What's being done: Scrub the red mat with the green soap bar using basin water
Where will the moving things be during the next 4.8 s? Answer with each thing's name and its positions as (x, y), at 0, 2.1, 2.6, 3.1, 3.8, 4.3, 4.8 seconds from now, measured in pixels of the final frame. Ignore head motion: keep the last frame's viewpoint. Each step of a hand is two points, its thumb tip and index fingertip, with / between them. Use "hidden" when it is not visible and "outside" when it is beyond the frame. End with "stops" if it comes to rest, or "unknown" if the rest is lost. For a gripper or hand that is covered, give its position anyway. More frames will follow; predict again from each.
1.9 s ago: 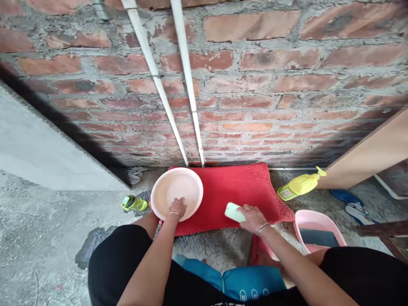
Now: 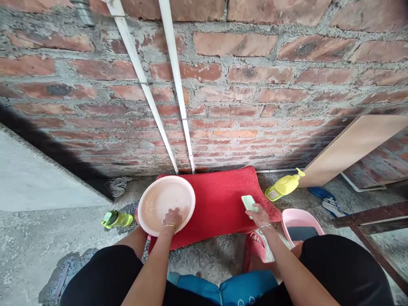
pale green scrub brush (soap-bar shaped): (249, 203) (255, 174) (268, 184) (196, 187) (260, 192) (210, 201) (262, 200)
right hand: (247, 210)/(252, 205) (253, 180)/(258, 176) (268, 190)/(271, 185) (199, 195)/(198, 188) (259, 200)/(264, 194) (218, 210)/(214, 201) (263, 209)/(266, 202)

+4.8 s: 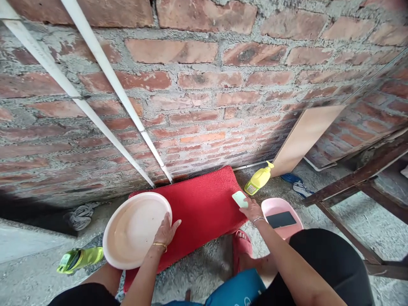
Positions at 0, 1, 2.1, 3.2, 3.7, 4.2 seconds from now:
pale green scrub brush (soap-bar shaped): (240, 200) (239, 198) (213, 184) (263, 209) (257, 217) (246, 210)
left hand: (175, 223)/(169, 213) (171, 226)/(167, 219) (169, 228)/(166, 220) (171, 236)/(166, 225) (169, 244)/(167, 229) (169, 237)/(168, 232)
right hand: (242, 209)/(245, 200) (240, 207)/(241, 199) (215, 191)/(216, 183) (272, 218)/(266, 207) (267, 224)/(260, 213) (254, 218)/(247, 204)

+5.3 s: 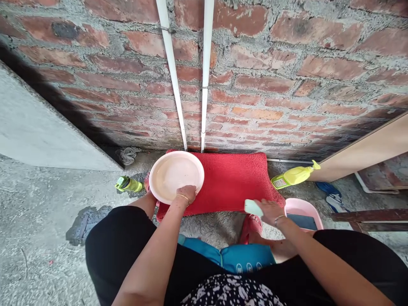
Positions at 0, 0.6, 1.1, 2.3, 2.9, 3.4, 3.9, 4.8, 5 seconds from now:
pale green scrub brush (soap-bar shaped): (253, 207) (203, 208) (277, 209) (256, 186) (254, 185) (260, 188) (239, 190) (215, 181) (219, 178)
left hand: (195, 193)/(195, 192) (197, 191)/(196, 191) (198, 191)/(197, 190) (200, 197)/(197, 187) (197, 196)/(197, 187) (197, 196)/(197, 188) (196, 194)/(196, 187) (199, 191)/(197, 182) (199, 190)/(197, 182)
right hand: (263, 215)/(255, 201) (210, 217)/(205, 198) (288, 218)/(281, 206) (262, 195)/(261, 183) (262, 193)/(258, 181) (266, 189)/(257, 192) (243, 198)/(244, 187) (219, 189)/(215, 177) (224, 185)/(219, 176)

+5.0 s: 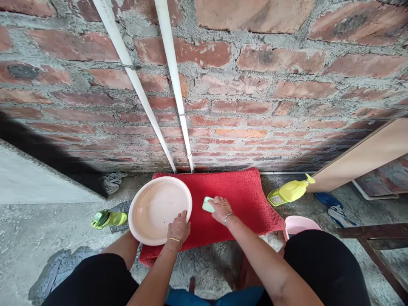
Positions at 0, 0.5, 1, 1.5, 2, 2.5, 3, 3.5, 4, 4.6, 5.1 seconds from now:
pale green scrub brush (soap-bar shaped): (209, 205) (239, 215) (229, 234) (229, 235) (230, 236) (238, 235) (241, 236) (208, 209) (259, 202) (225, 196) (249, 205)
left hand: (187, 222)/(186, 212) (184, 227)/(184, 213) (178, 231)/(184, 218) (175, 235)/(180, 223) (177, 217)/(178, 213) (172, 220)/(170, 217) (208, 203)/(210, 202) (181, 213)/(183, 206) (172, 220)/(175, 210) (171, 218)/(175, 210) (176, 219)/(179, 212)
right hand: (215, 213)/(209, 202) (247, 229)/(242, 212) (240, 251)/(228, 231) (238, 247)/(227, 229) (240, 246)/(229, 231) (249, 247)/(238, 233) (252, 249)/(241, 234) (211, 220)/(210, 210) (256, 207)/(262, 200) (227, 205)/(227, 196) (243, 208)/(249, 203)

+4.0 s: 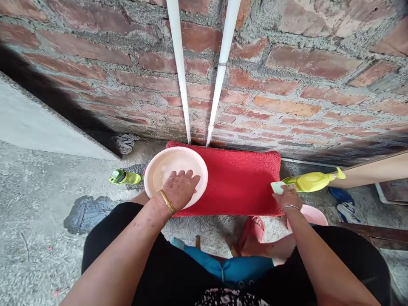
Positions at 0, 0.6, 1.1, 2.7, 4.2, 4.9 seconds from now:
pale green scrub brush (soap-bar shaped): (278, 187) (242, 175) (266, 188) hidden (241, 172) (240, 165)
left hand: (194, 191)/(196, 182) (191, 189)/(195, 181) (197, 191)/(198, 183) (196, 191)/(199, 183) (189, 190)/(190, 174) (187, 189)/(189, 173)
right hand: (274, 191)/(280, 186) (243, 184)/(244, 176) (260, 189)/(266, 186) unknown

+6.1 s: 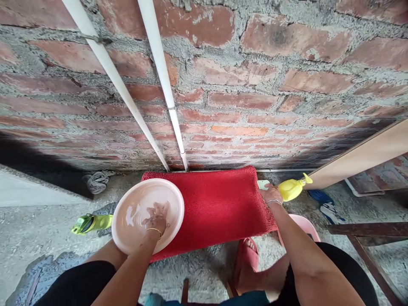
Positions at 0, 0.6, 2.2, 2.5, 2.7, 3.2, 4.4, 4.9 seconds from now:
pale green scrub brush (soap-bar shaped): (263, 184) (184, 177) (198, 182) (244, 180) (265, 188) (211, 195) hidden (189, 247)
right hand: (258, 189)/(264, 186) (186, 185)/(186, 178) (199, 191)/(199, 184) (242, 187)/(246, 181) (261, 193)/(267, 189) (212, 205)/(213, 196) unknown

